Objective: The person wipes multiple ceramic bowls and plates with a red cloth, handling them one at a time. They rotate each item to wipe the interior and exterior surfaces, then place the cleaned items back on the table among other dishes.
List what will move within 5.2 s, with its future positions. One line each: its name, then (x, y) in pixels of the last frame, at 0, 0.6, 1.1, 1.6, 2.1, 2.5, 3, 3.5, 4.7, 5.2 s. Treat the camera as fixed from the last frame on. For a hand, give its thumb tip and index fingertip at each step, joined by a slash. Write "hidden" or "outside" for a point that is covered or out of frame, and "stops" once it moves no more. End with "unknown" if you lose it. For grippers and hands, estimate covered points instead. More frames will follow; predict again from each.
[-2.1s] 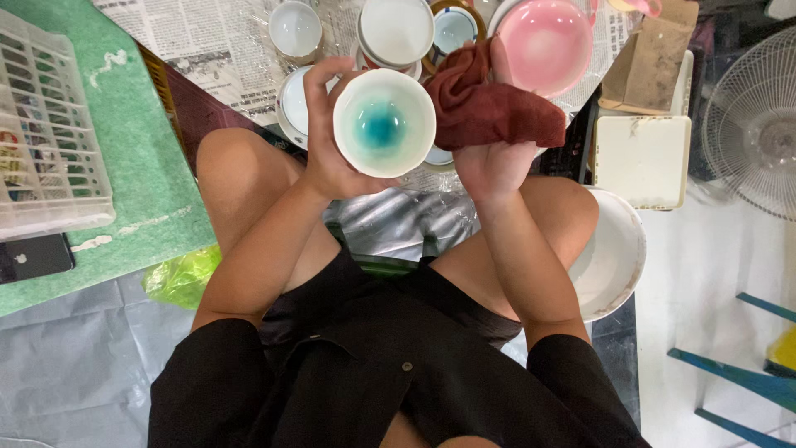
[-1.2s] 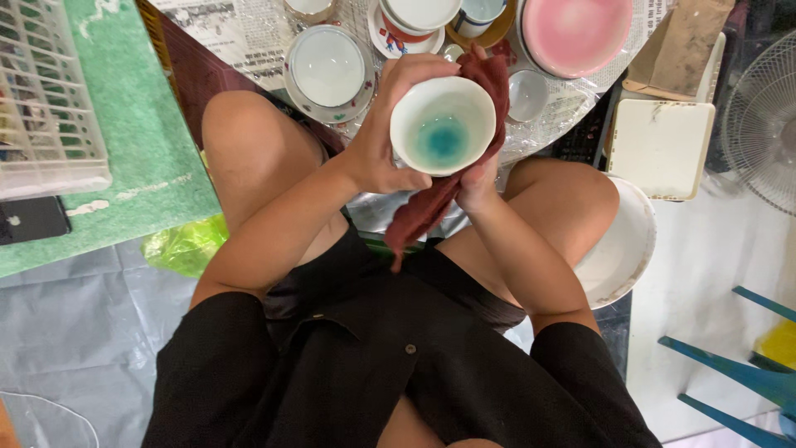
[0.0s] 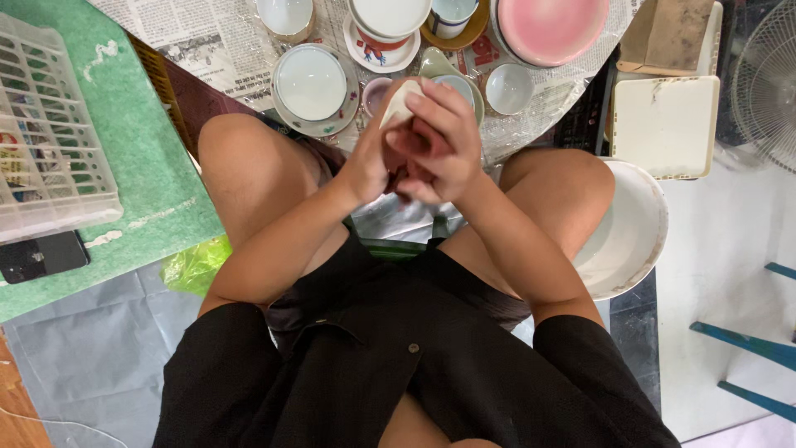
red cloth: (417, 147) (442, 157) (395, 149) (443, 157) (484, 106) (516, 95) (378, 133) (428, 112) (491, 111) (479, 207)
white bowl with teal center: (400, 109) (416, 155) (388, 106) (400, 128) (362, 92) (383, 104) (361, 120) (391, 121) (331, 89) (365, 110)
left hand: (398, 114)/(424, 80) (434, 185)/(413, 108) (361, 102)/(417, 111) (421, 164)/(399, 72) (353, 144)/(337, 51) (339, 90)/(375, 69) (344, 89)/(373, 87) (415, 134)/(391, 80) (272, 73)/(324, 40) (324, 142)/(376, 61)
right hand: (406, 187)/(399, 134) (449, 91)/(406, 63) (373, 175)/(382, 148) (441, 97)/(412, 57) (516, 52)/(491, 37) (547, 81)/(556, 42) (377, 143)/(373, 121) (409, 130)/(398, 116) (531, 96)/(528, 81) (497, 205)/(495, 174)

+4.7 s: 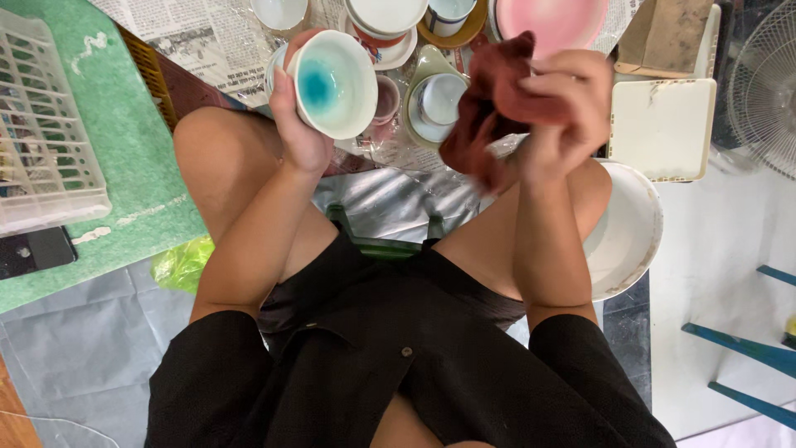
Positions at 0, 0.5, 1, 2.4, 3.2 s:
red cloth: (495, 109) (482, 205) (410, 138) (382, 127) (423, 167)
white bowl with teal center: (333, 85) (368, 107) (368, 117) hidden (415, 150)
left hand: (274, 67)/(327, 35) (327, 137)/(380, 57) (341, 78)/(406, 70) (417, 148)/(407, 94) (434, 179)/(426, 115)
right hand: (536, 95)/(532, 80) (501, 202)/(498, 172) (386, 43)/(421, 39) (390, 166)/(416, 77) (483, 137)/(439, 65)

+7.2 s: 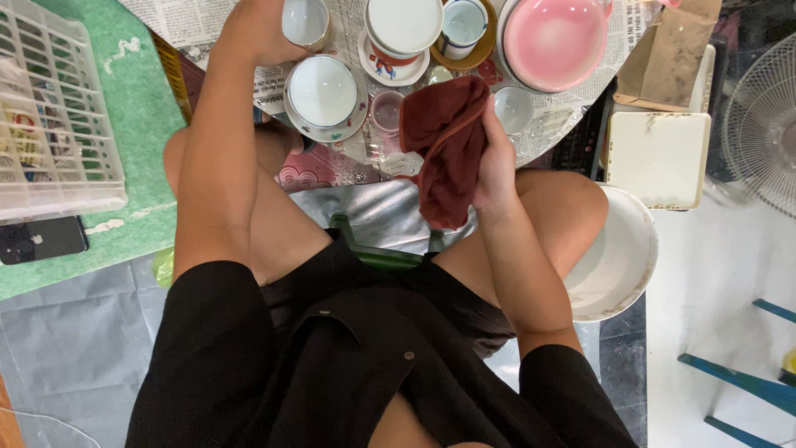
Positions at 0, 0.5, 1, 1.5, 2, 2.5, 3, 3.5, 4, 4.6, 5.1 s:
red cloth: (445, 143) (469, 163) (492, 342) (547, 380) (690, 216) (440, 138) (443, 180) (554, 134) (520, 145) (479, 178) (461, 168)
tan patterned bowl with white interior: (305, 21) (336, 16) (528, 177) (709, 328) (512, 169) (398, 129) (416, 141) (388, 136) (403, 135) (446, 179) (438, 178)
left hand: (313, 57)/outside (355, 56)/outside unknown
right hand: (494, 101)/(455, 88) (531, 129)/(484, 112) (533, 295)/(511, 311) (598, 347)/(577, 351) (776, 216)/(716, 154) (418, 168)/(402, 144) (450, 195)/(447, 149) (609, 146)/(583, 110) (597, 127)/(565, 102) (467, 231)/(510, 153) (491, 196)/(480, 141)

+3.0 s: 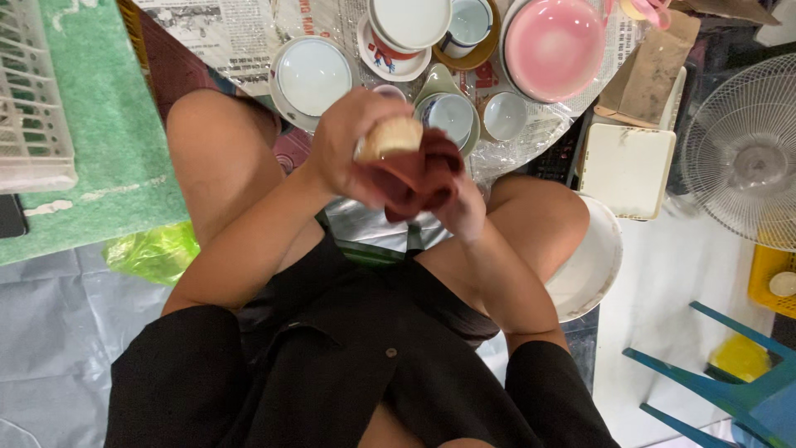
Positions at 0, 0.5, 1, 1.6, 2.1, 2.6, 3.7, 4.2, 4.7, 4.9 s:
red cloth: (417, 177) (528, 138) (494, 147) (451, 181) (435, 167) (443, 156) (426, 156) (440, 146) (411, 157) (407, 147)
tan patterned bowl with white interior: (391, 139) (363, 126) (378, 128) (418, 177) (409, 174) hidden hidden (432, 193) (402, 192) (399, 183)
left hand: (404, 202)/(407, 113) (303, 120)/(364, 89) (334, 141)/(379, 87) (438, 215)/(435, 142) (422, 232)/(431, 145) (425, 195)/(432, 170) (430, 194)/(451, 169) (449, 215)/(436, 126) (418, 201)/(421, 147) (414, 200)/(419, 151)
right hand: (423, 192)/(423, 145) (577, 154)/(557, 117) (568, 136)/(540, 108) (437, 232)/(484, 158) (463, 198)/(456, 141) (411, 206)/(396, 187) (412, 213)/(405, 184) (476, 159)/(464, 115) (440, 209)/(415, 118) (439, 194)/(406, 141)

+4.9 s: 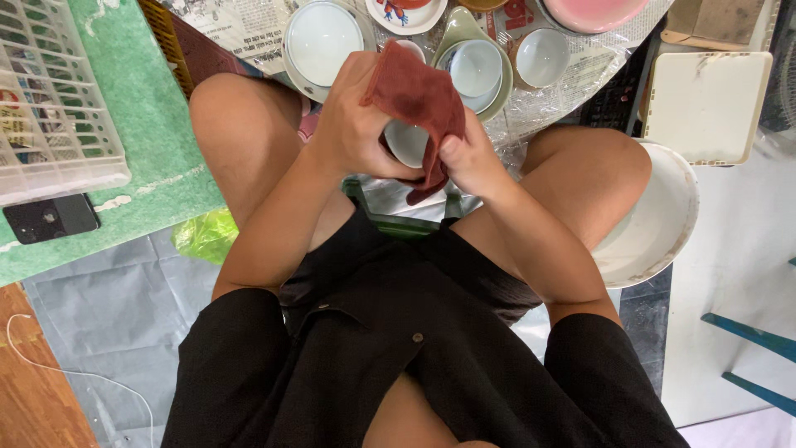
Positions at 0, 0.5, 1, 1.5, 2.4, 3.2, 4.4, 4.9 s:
red cloth: (417, 100) (435, 107) (450, 116) (447, 112) (466, 125) (508, 104) (408, 113) (406, 137)
tan patterned bowl with white interior: (408, 139) (406, 123) (413, 104) (375, 65) (396, 104) (394, 87) hidden (418, 108)
left hand: (428, 157)/(425, 100) (432, 154)/(420, 63) (410, 152)/(421, 46) (354, 110)/(359, 7) (404, 122)/(420, 81) (384, 130)/(381, 39) (405, 122)/(428, 78) (440, 115)/(448, 80)
right hand: (452, 147)/(418, 96) (467, 123)/(425, 122) (456, 112)/(426, 103) (465, 129)/(451, 105) (429, 148)/(425, 129) (490, 120)/(511, 34) (426, 176)/(457, 106) (440, 165)/(448, 137)

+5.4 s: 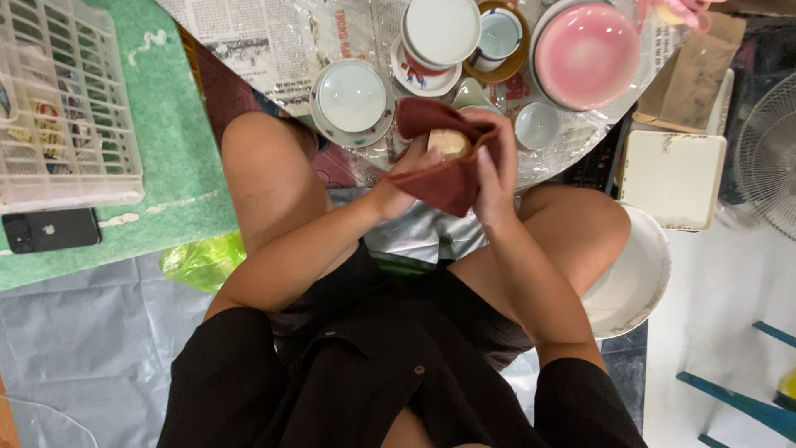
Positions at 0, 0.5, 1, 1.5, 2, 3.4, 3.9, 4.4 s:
red cloth: (444, 172) (432, 180) (455, 172) (404, 193) (448, 168) (412, 168) (411, 178) (416, 151)
tan patterned bowl with white interior: (448, 146) (438, 159) (451, 151) (452, 147) (453, 142) hidden hidden hidden
left hand: (436, 144)/(465, 144) (430, 162)/(460, 162) (457, 217)/(441, 133) (436, 187)/(446, 155) (461, 199)/(450, 125) unknown
right hand: (473, 152)/(470, 117) (469, 161)/(448, 142) (492, 146)/(459, 117) (427, 180)/(407, 152) (487, 135)/(482, 91) (463, 139)/(421, 143) (463, 147)/(416, 156) (460, 137)/(436, 111)

